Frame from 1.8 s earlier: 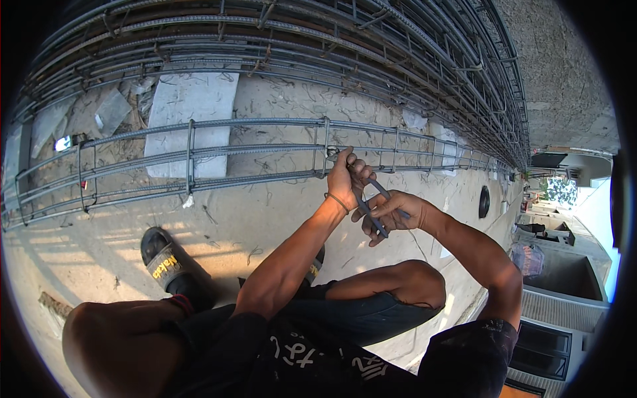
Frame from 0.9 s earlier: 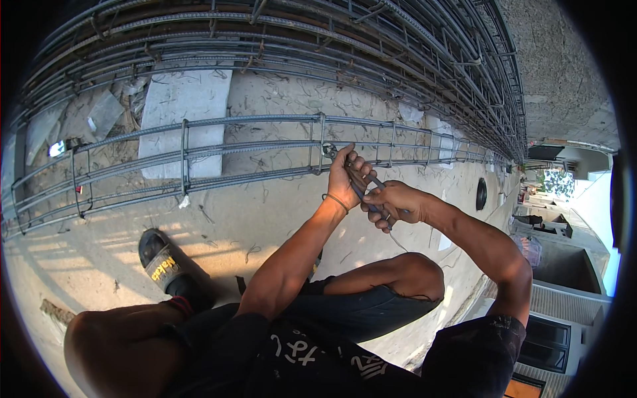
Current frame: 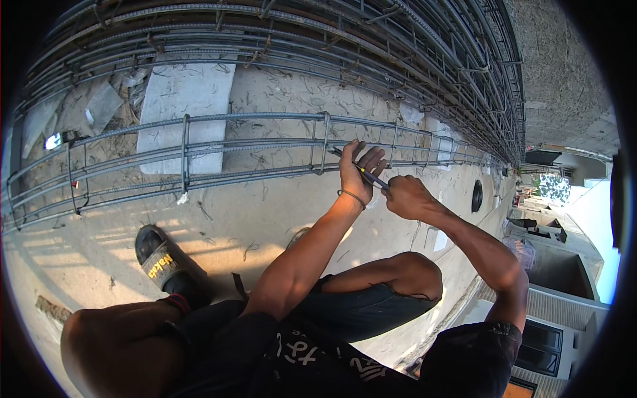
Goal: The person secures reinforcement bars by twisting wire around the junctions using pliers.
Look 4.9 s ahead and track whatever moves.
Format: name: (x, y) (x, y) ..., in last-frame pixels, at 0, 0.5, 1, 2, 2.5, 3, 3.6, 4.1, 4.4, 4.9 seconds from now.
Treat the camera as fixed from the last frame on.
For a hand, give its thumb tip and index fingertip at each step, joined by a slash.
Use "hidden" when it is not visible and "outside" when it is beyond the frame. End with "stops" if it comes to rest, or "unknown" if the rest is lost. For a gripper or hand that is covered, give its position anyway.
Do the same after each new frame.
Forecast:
steel tying pliers: (366, 174) (362, 181) (364, 175) (345, 192) (319, 214) stops
thin tie wire: (418, 227) (413, 231) (418, 231) (428, 246) (439, 220) (379, 192) (245, 184) (220, 139) (209, 134) (227, 146)
left hand: (354, 141)/(362, 152) (352, 148)/(350, 163) (352, 160)/(360, 155) (349, 196)/(341, 194) (350, 152)/(378, 159) (340, 117)/(345, 131) (145, 135)/(124, 130) (179, 108)/(166, 122) (195, 113)/(185, 126) (195, 101)/(178, 116)
right hand: (389, 192)/(396, 194) (373, 211)/(377, 215) (384, 205)/(396, 190) (439, 240)/(435, 234) (438, 176)/(438, 188) (374, 194)/(378, 191) (245, 189)/(241, 182) (229, 142)/(227, 140) (206, 134)/(204, 138) (220, 144)/(217, 149)

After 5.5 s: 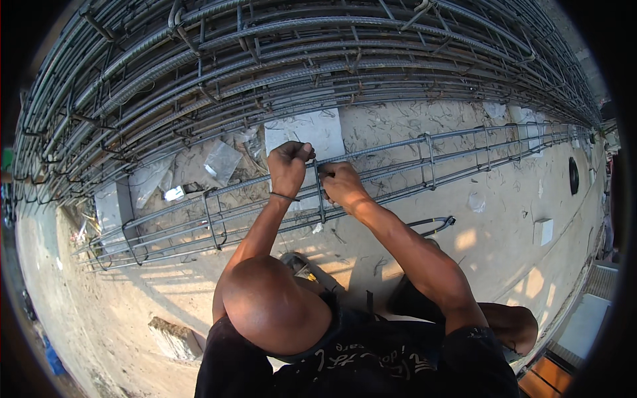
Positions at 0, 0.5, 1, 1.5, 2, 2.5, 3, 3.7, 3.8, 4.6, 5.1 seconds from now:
thin tie wire: (322, 171) (321, 173) (313, 172) (316, 169) (312, 165) (308, 163) (314, 163) (314, 175) (313, 165) (319, 153) (323, 138)
left hand: (308, 147)/(310, 153) (285, 186)/(301, 174) (297, 178)/(301, 174) (309, 177)/(308, 160) (299, 167)/(311, 159) (304, 159)/(313, 153) (308, 158)/(312, 144) (314, 172)/(301, 142) (318, 168)/(302, 141) (318, 153)/(321, 150) (324, 158)/(318, 148)
right hand: (320, 175)/(317, 180) (317, 176)/(323, 179) (315, 173)/(322, 179) (316, 175)/(323, 182) (310, 172)/(321, 173) (308, 177)/(316, 179) (314, 177)/(321, 176) (314, 179)/(321, 177) (316, 171)/(321, 163) (324, 170)/(323, 159) (328, 132)/(330, 129)

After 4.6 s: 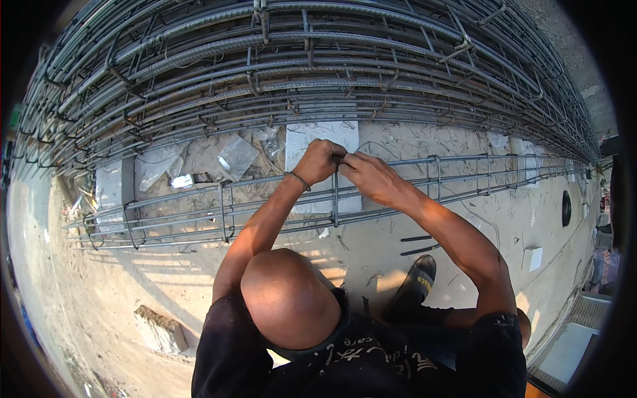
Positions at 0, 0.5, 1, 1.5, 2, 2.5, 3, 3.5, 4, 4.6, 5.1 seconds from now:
steel tying pliers: (423, 243) (423, 243) (423, 243) (423, 243) (423, 243) (430, 244) (460, 222) (375, 156) (376, 160) (378, 181) (384, 172)
thin tie wire: (340, 160) (346, 147) (329, 156) (356, 156) (389, 204) (398, 218) (399, 217) (374, 191) (448, 217) (434, 245) (448, 233)
left hand: (338, 160)/(341, 157) (344, 166)/(340, 155) (340, 156)/(338, 154) (349, 168)/(341, 166) (343, 173)/(343, 167) (329, 166)/(333, 158) (353, 182)/(353, 187) (368, 184)/(368, 178) (363, 184)/(366, 181) (361, 162)/(377, 170) (373, 156)/(373, 155)
right hand: (345, 176)/(345, 166) (353, 141)/(355, 139) (333, 166)/(342, 171) (372, 153)/(370, 152) (388, 210)/(386, 223) (426, 232)/(430, 245) (472, 235)/(466, 229) (387, 173)/(375, 146) (384, 172)/(379, 154) (391, 184)/(385, 188) (419, 182)/(410, 150)

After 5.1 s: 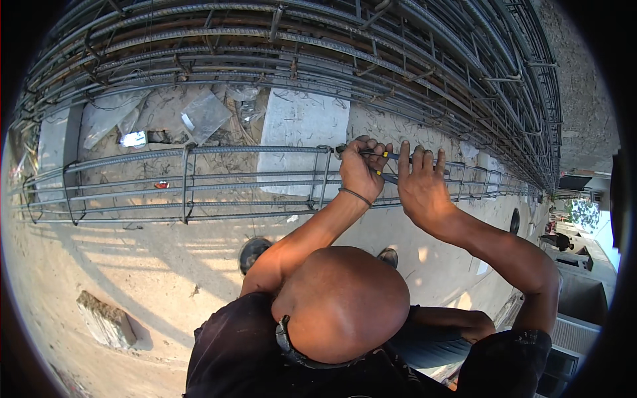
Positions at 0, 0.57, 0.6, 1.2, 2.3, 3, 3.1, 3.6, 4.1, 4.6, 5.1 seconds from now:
steel tying pliers: (382, 164) (378, 174) (379, 174) (372, 178) (373, 167) (379, 183) (382, 178) (371, 192) (375, 184) (425, 192) (424, 240)
thin tie wire: (437, 237) (459, 224) (459, 223) (458, 233) hidden (447, 221) (440, 229) (401, 265) (419, 254) (355, 203) (355, 243)
left hand: (367, 143)/(367, 142) (357, 135)/(360, 152) (359, 136)/(360, 155) (359, 139)/(365, 157) (357, 133)/(358, 151) (359, 146)/(369, 160) (353, 142)/(367, 154) (364, 151)/(368, 168) (367, 155)/(370, 168) (342, 175)/(354, 183) (344, 196)/(351, 212)
right hand: (412, 181)/(413, 148) (399, 198)/(408, 194) (403, 198)/(411, 189) (393, 212)/(400, 219) (419, 188)/(413, 156) (400, 216)/(400, 190) (405, 223)/(413, 180) (398, 212)/(380, 220) (406, 188)/(403, 181) (458, 192)/(454, 192) (363, 232)/(356, 219)

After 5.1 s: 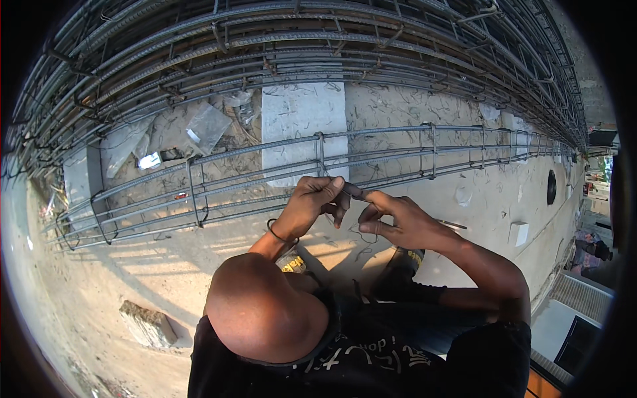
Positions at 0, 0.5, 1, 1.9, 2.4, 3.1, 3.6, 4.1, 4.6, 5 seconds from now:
thin tie wire: (362, 227) (365, 211) (378, 187) (319, 180) (321, 182) (315, 179) (316, 174) (313, 169) (314, 170) (323, 186)
left hand: (343, 181)/(356, 195) (327, 163)/(332, 153) (335, 142)/(343, 138) (315, 151)/(311, 150) (291, 200)/(298, 194) (292, 171)/(303, 170) (300, 160)/(295, 160) (300, 156)/(299, 155) (309, 162)/(306, 160) (319, 180)/(316, 181)
right hand: (368, 215)/(363, 202) (369, 216)/(365, 225) (381, 190)/(382, 195) (324, 184)/(324, 188) (326, 180)/(330, 185) (311, 177)/(322, 180) (314, 181)/(323, 184) (308, 177)/(321, 179) (309, 181)/(319, 176) (333, 190)/(330, 197)

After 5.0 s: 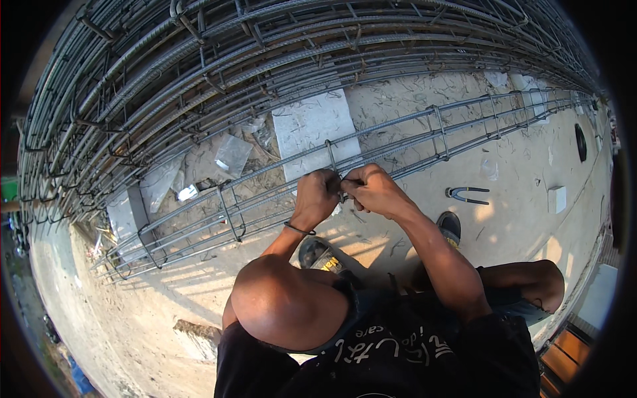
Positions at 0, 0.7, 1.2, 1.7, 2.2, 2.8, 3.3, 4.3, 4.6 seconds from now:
steel tying pliers: (465, 194) (465, 194) (465, 194) (465, 194) (465, 194) (465, 194) (463, 194) (462, 195) (455, 205)
thin tie wire: (340, 187) (357, 185) (340, 172) (309, 159) (260, 153) (335, 204) (373, 179) (381, 152) (381, 164)
left hand: (337, 182)/(335, 184) (338, 163)/(331, 166) (316, 179)/(321, 177) (359, 166)/(363, 157) (309, 153)/(307, 158) (347, 213)/(350, 217) (360, 190)/(370, 177) (325, 179)/(326, 163) (334, 180)/(333, 173)
right hand: (348, 189)/(349, 196) (334, 176)/(335, 186) (349, 171)/(355, 181) (317, 164)/(324, 156) (332, 173)/(323, 192) (337, 165)/(341, 182) (380, 186)/(378, 183) (477, 203)/(472, 191) (467, 223)/(458, 222)

